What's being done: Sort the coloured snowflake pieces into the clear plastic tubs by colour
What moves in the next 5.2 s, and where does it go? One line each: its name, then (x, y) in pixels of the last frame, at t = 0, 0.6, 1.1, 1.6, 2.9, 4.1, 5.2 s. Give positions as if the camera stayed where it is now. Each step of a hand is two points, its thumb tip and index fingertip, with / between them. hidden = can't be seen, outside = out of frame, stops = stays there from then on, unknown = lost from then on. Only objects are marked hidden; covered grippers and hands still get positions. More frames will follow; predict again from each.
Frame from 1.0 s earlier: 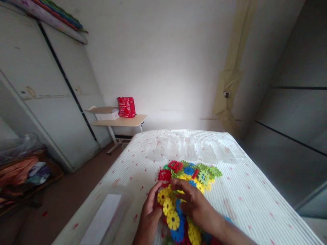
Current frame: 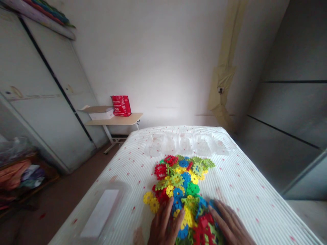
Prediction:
pile of coloured snowflake pieces: (185, 201) (186, 190) (184, 187) (185, 188) (182, 192) (175, 187) (182, 191)
left hand: (178, 233)/(181, 213) (191, 213)/(184, 186) (182, 205)/(175, 178) (169, 210)/(164, 183) (176, 170)/(172, 160) (159, 158)/(167, 163) (176, 156)/(172, 154)

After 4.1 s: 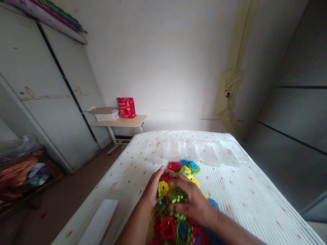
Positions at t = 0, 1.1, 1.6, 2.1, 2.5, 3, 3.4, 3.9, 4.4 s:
pile of coloured snowflake pieces: (181, 206) (187, 206) (186, 204) (187, 204) (186, 205) (186, 212) (187, 213) (192, 217) (184, 217)
left hand: (163, 168)/(172, 173) (181, 165)/(177, 162) (181, 164)/(178, 163) (182, 163)/(180, 160) (186, 163)/(186, 166) (191, 168)/(190, 169) (204, 213)/(202, 210) outside/(183, 232) (173, 239)/(180, 224)
right hand: (170, 208)/(167, 186) (197, 173)/(192, 161) (196, 175)/(189, 163) (192, 178)/(186, 165) (190, 183)/(186, 165) (200, 199)/(190, 171) (221, 236)/(203, 217) (216, 200)/(211, 193) (185, 194)/(190, 188)

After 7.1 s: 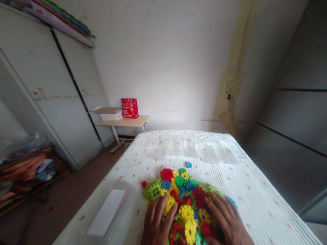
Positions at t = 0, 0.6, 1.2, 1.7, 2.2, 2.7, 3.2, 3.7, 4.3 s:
pile of coloured snowflake pieces: (185, 210) (179, 206) (179, 202) (175, 199) (180, 199) (185, 196) (187, 184) stops
left hand: (168, 223)/(175, 207) (147, 207)/(154, 187) (158, 188)/(156, 176) (162, 178)/(160, 169) (175, 177)/(174, 167) (177, 184)/(182, 181) (163, 161)/(166, 151) (165, 162)/(168, 154) (165, 164)/(170, 154)
right hand: (208, 234)/(207, 201) (175, 183)/(168, 175) (189, 178)/(192, 182) (177, 175)/(176, 164) (178, 180)/(176, 175) (198, 193)/(193, 184) (188, 155)/(181, 149) (186, 160)/(181, 157) (219, 150)/(214, 149)

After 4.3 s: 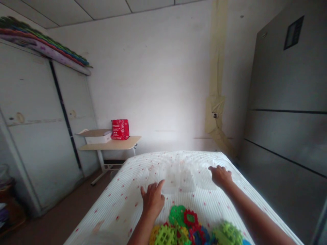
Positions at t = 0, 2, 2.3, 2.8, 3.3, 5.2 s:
pile of coloured snowflake pieces: (189, 230) outside outside outside outside outside
left hand: (158, 197)/(163, 182) outside outside outside outside outside
right hand: (214, 173)/(209, 171) outside outside/(214, 232) outside outside outside

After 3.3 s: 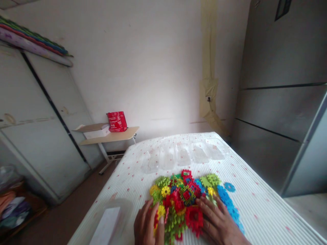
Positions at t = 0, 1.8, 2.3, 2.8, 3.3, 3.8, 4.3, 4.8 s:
light green snowflake piece: hidden hidden hidden hidden (212, 178) (214, 175) (217, 171) (215, 176)
right hand: (204, 228)/(197, 217) (202, 224)/(198, 213) (202, 224)/(197, 213) (211, 221)/(207, 212) (219, 183)/(211, 170) (219, 182)/(213, 172) (220, 175)/(218, 171) (217, 186)/(213, 173)

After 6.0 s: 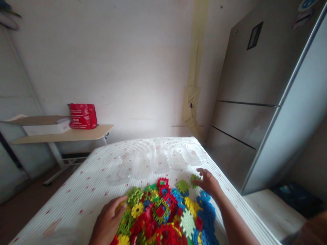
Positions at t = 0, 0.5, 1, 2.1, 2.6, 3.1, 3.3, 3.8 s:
light green snowflake piece: (195, 180) (195, 179) (187, 180) (189, 179) (196, 178) stops
right hand: (195, 181)/(197, 172) (196, 184)/(197, 177) (193, 187)/(185, 174) (193, 186)/(186, 172) (199, 184)/(197, 172) (199, 180)/(200, 170) stops

